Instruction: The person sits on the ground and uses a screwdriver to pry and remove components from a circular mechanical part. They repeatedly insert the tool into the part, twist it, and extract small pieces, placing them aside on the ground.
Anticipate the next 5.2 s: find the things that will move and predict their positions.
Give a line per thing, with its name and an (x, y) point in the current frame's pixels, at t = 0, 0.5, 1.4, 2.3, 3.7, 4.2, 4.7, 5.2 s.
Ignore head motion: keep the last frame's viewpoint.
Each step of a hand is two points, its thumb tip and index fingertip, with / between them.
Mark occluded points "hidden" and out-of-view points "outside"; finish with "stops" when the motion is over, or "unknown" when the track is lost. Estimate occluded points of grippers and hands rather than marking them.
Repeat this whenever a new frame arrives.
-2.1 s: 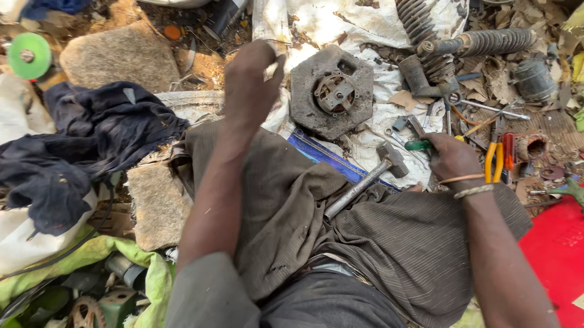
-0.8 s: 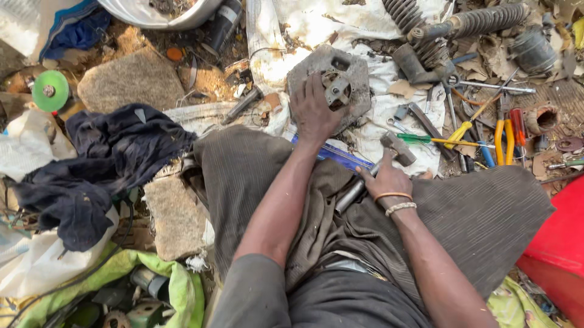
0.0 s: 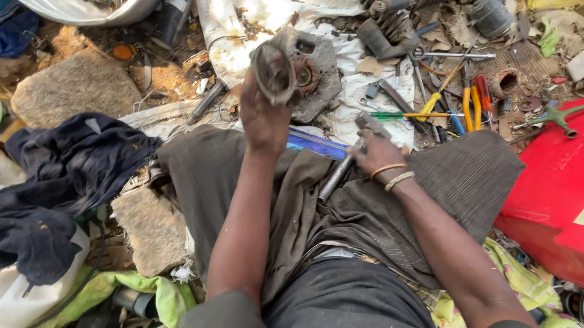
green-handled screwdriver with yellow shaft: (411, 115) (397, 106) (325, 147) (328, 148) (315, 149) (307, 139) (312, 136) (321, 137)
round metal motor end cover: (273, 72) (259, 96) (267, 103) (271, 105) (274, 103) (265, 99) stops
left hand: (250, 80)/(274, 56) (232, 102)/(258, 82) (230, 99)/(268, 86) (235, 100)/(268, 88) (242, 97)/(273, 87) (238, 95)/(264, 84) (239, 98)/(265, 87) (241, 99)/(269, 89)
right hand: (357, 149)/(368, 124) (393, 116)/(399, 104) (354, 172)/(354, 159) (354, 166)/(354, 154) (337, 167)/(332, 146) (324, 153)/(317, 135) (324, 139)/(322, 138) (327, 143)/(328, 137)

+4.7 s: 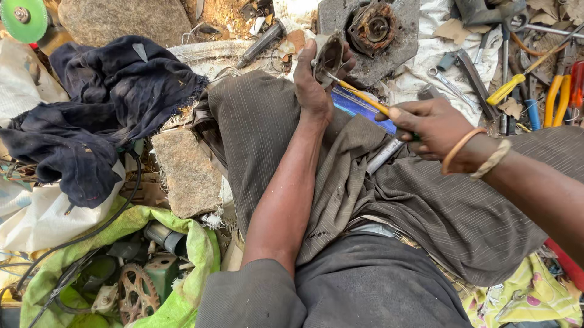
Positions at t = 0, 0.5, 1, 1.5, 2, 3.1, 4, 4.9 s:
green-handled screwdriver with yellow shaft: (376, 106) (387, 109) (385, 104) (389, 83) (386, 87) (396, 78) hidden (385, 69)
round metal motor end cover: (329, 59) (329, 62) (324, 65) (321, 66) (323, 62) (328, 60) (355, 61) (353, 59)
left hand: (306, 50)/(335, 43) (307, 51)/(338, 46) (303, 52)/(336, 44) (297, 49)/(327, 40) (299, 48)/(328, 40) (304, 49)/(334, 40) (336, 49)/(356, 44) (329, 46)/(354, 45)
right hand: (390, 112)/(385, 111) (393, 116)/(393, 111) (406, 110)/(405, 99) (418, 87)/(441, 75) (413, 98)/(425, 94) (415, 96)/(432, 77) (346, 82)/(358, 82) (366, 66)/(369, 67)

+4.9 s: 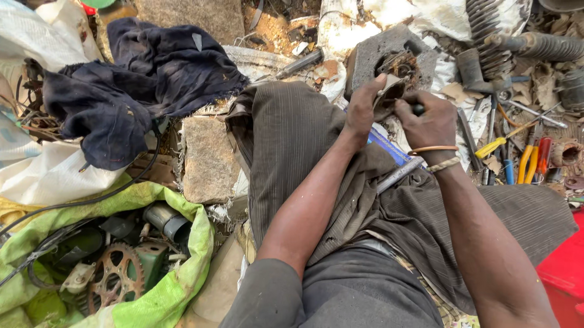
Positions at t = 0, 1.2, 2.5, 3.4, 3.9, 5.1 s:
green-handled screwdriver with yellow shaft: (417, 109) (458, 162) (426, 165) (434, 137) (419, 126) (461, 108)
round metal motor end cover: (390, 95) (394, 97) (152, 171) (414, 131) (405, 120) (418, 139)
left hand: (372, 79)/(392, 84) (378, 74)/(408, 86) (149, 175)/(154, 157) (413, 104)/(418, 116) (400, 99)/(409, 109) (393, 102)/(423, 105)
right hand: (402, 103)/(403, 105) (389, 108)/(402, 93) (395, 154)/(400, 152) (421, 126)/(425, 127) (410, 115)/(414, 110) (439, 123)/(451, 120)

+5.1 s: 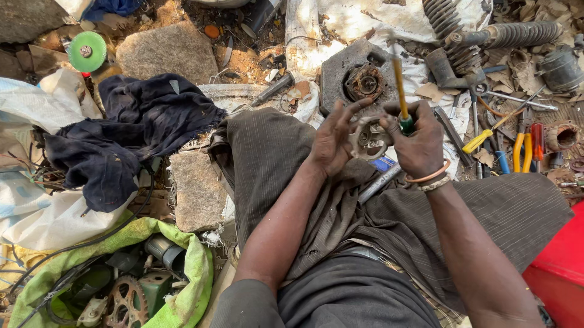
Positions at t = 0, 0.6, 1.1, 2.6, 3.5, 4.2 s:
green-handled screwdriver with yellow shaft: (402, 102) (398, 178) (394, 172) (395, 160) (387, 127) (385, 105)
round metal motor end cover: (370, 137) (340, 114) (342, 116) (341, 110) (332, 110) (339, 112)
left hand: (339, 106)/(370, 104) (315, 93)/(345, 89) (321, 96)/(348, 92) (334, 105)/(346, 97) (315, 95)/(330, 87) (319, 97)/(339, 89)
right hand: (385, 119)/(397, 114) (414, 200)/(421, 186) (410, 195)/(415, 180) (409, 171)/(411, 166) (414, 139)/(423, 132) (371, 107)/(396, 79)

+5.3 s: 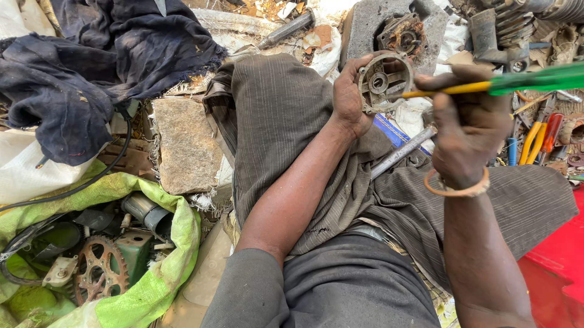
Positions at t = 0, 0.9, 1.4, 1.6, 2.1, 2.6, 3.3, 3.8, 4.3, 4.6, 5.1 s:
green-handled screwdriver with yellow shaft: (484, 87) (413, 92) (278, 159) (436, 81) (428, 131) stops
round metal motor end cover: (385, 81) (384, 82) (385, 59) (386, 58) (380, 81) (426, 115) outside hidden hidden hidden hidden
left hand: (367, 58)/(394, 53) (372, 65)/(389, 64) (369, 47)/(371, 30) (348, 49)/(365, 34) (355, 50)/(392, 51) (418, 83)/(438, 82) (398, 37)/(410, 43) (389, 12)/(403, 14) (364, 33)/(375, 37) (410, 30)/(399, 24) (436, 54)/outside
right hand: (443, 91)/(453, 74) (389, 101)/(395, 96) (273, 170)/(271, 130) (412, 101)/(424, 83) (402, 130)/(435, 92) (405, 144)/(456, 84) (567, 30)/outside (415, 72)/(419, 37) (444, 138)/(448, 129) (413, 148)/(423, 136) (411, 143)/(417, 132)

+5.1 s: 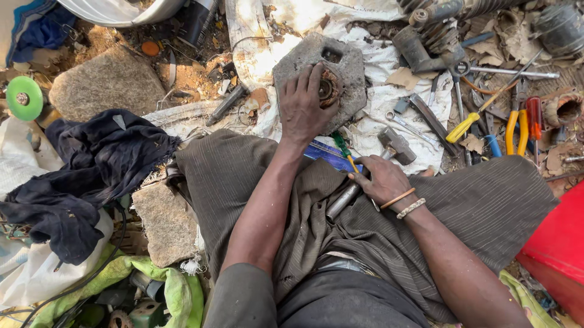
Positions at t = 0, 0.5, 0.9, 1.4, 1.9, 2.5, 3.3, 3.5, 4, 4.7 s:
rusty motor stator with copper windings: (321, 88) (290, 72) (300, 87) (349, 113) (353, 110) (352, 130) (345, 123) (298, 81) (203, 80) (203, 80)
left hand: (339, 99)/(318, 61) (280, 87)/(289, 57) (267, 81)/(304, 68) (360, 145)/(340, 83) (361, 146)/(344, 88) (355, 142)/(347, 97) (347, 127)/(335, 89) (297, 76)/(281, 52) (326, 103)/(310, 71) (319, 104)/(315, 77)
right hand: (350, 177)/(358, 163) (353, 172)/(362, 162) (351, 171)/(359, 161) (383, 114)/(354, 101) (386, 112)/(362, 96) (384, 120)/(358, 109) (373, 111)/(343, 104) (381, 112)/(344, 109) (359, 159)/(366, 152) (363, 173)/(367, 154)

